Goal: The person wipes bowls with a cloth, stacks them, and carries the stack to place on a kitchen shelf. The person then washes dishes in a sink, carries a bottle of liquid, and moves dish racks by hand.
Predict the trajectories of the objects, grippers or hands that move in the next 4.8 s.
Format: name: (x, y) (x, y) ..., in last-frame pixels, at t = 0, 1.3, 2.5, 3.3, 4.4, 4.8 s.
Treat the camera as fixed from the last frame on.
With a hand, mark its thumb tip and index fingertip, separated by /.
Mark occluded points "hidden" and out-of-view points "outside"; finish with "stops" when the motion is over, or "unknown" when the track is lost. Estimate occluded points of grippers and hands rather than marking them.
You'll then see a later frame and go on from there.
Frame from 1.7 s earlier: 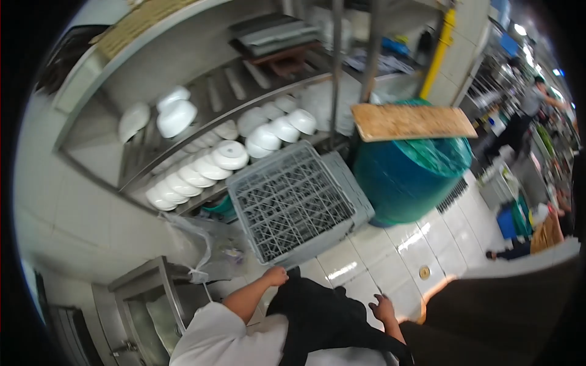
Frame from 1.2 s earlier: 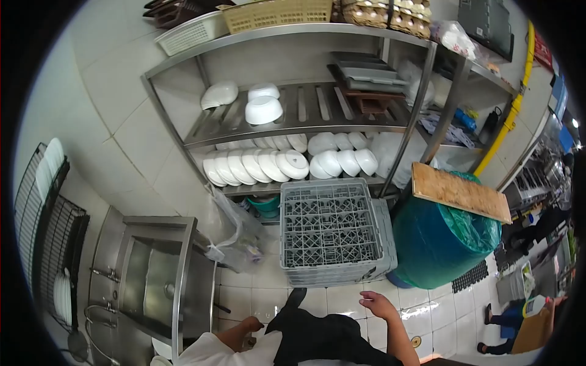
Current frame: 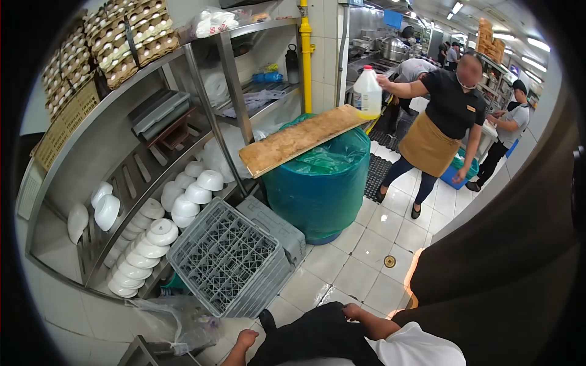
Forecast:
white plastic jug with red cap: (367, 94) (367, 94) (367, 94) (312, 112) outside outside
left hand: (258, 335)/(257, 335) (250, 318)/(249, 321) (326, 89)/(318, 84) (310, 97)/(302, 100) outside outside
right hand: (340, 312)/(343, 315) (313, 261)/(316, 262) (349, 277)/(350, 278) (367, 255)/(365, 257) (310, 254)/(309, 254) (285, 311)/(285, 309)

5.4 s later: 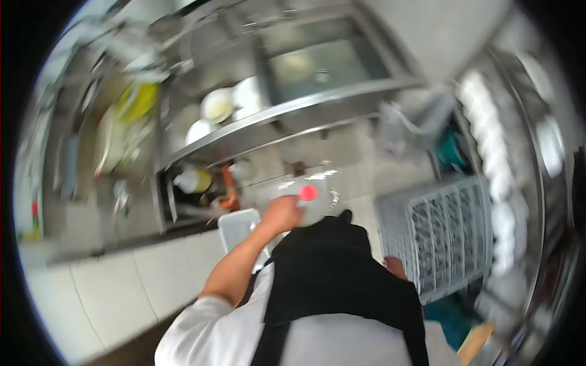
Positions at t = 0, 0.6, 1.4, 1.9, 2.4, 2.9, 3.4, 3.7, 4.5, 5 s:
white plastic jug with red cap: (307, 201) (288, 202) (258, 195) (326, 181) (417, 160) (425, 160) (434, 152) (421, 154) (427, 174) (419, 150)
gray plastic dish rack: (447, 238) (447, 238) (447, 238) (447, 238) (447, 238) (447, 238) (447, 238) (449, 238) (416, 252) (440, 238)
left hand: (302, 209)/(294, 208) (284, 201)/(278, 208) (253, 199)/(248, 199) (325, 181)/(316, 176) (414, 160)/(408, 154) (428, 159)/(425, 154) (432, 150)/(429, 141) (424, 151)/(420, 142) (426, 170)/(424, 162) (419, 147)/(415, 139)
right hand: (380, 260)/(379, 262) (389, 223)/(389, 225) (361, 228)/(362, 224) (354, 271)/(352, 275) (383, 265)/(380, 264) (371, 256)/(367, 254) (418, 262)/(405, 264) (411, 255)/(409, 254) (371, 273)/(371, 269) (404, 257)/(402, 256)

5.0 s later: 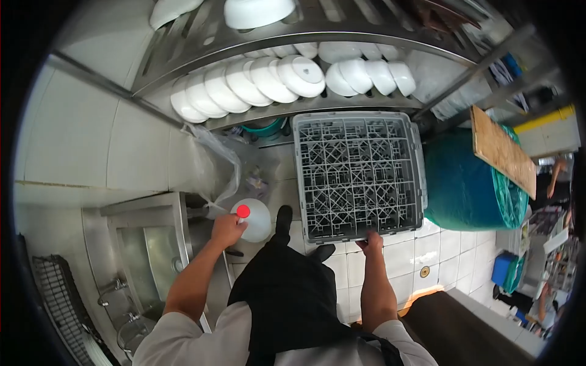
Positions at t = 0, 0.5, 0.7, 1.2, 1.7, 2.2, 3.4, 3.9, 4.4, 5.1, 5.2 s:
white plastic jug with red cap: (251, 220) (242, 215) (249, 223) (272, 220) (265, 161) (307, 140) (311, 127) (311, 127) hidden hidden hidden
gray plastic dish rack: (358, 176) (351, 169) (351, 169) (354, 181) (350, 197) (357, 194) (364, 199) (350, 201) (356, 200) (352, 194) (353, 194)
left hand: (246, 226)/(238, 227) (242, 225)/(235, 226) (246, 236)/(239, 239) (257, 227)/(253, 233) (258, 168)/(253, 168) (303, 139)/(297, 137) (298, 152)/(286, 141) (296, 202)/(286, 206) (294, 183)/(282, 181) (295, 198)/(283, 209) (293, 197)/(282, 210)
right hand: (369, 230)/(368, 228) (371, 184)/(385, 173) (344, 119)/(356, 105) (351, 129)/(351, 126) (362, 138)/(363, 126) (402, 152)/(406, 154) (403, 151)/(405, 153) (406, 188)/(410, 187) (403, 193)/(404, 194) (404, 208)/(407, 209) (405, 206)/(408, 205)

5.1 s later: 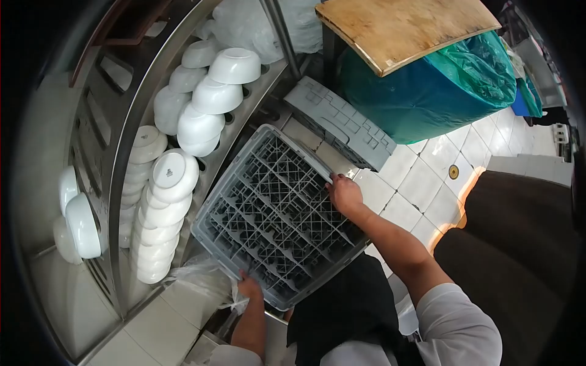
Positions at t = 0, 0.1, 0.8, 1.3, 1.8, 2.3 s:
gray plastic dish rack: (279, 218) (279, 216) (275, 222) (282, 227) (271, 232) (265, 236)
left hand: (240, 269)/(246, 278) (239, 269)/(247, 279) (248, 275)/(254, 279) (265, 287)/(271, 292) (246, 283)/(253, 289) (244, 286)/(251, 294)
right hand: (328, 186)/(334, 180) (327, 182)/(332, 175) (344, 199)/(350, 185) (347, 196)/(349, 176) (337, 203)/(339, 184) (329, 211)/(330, 191)

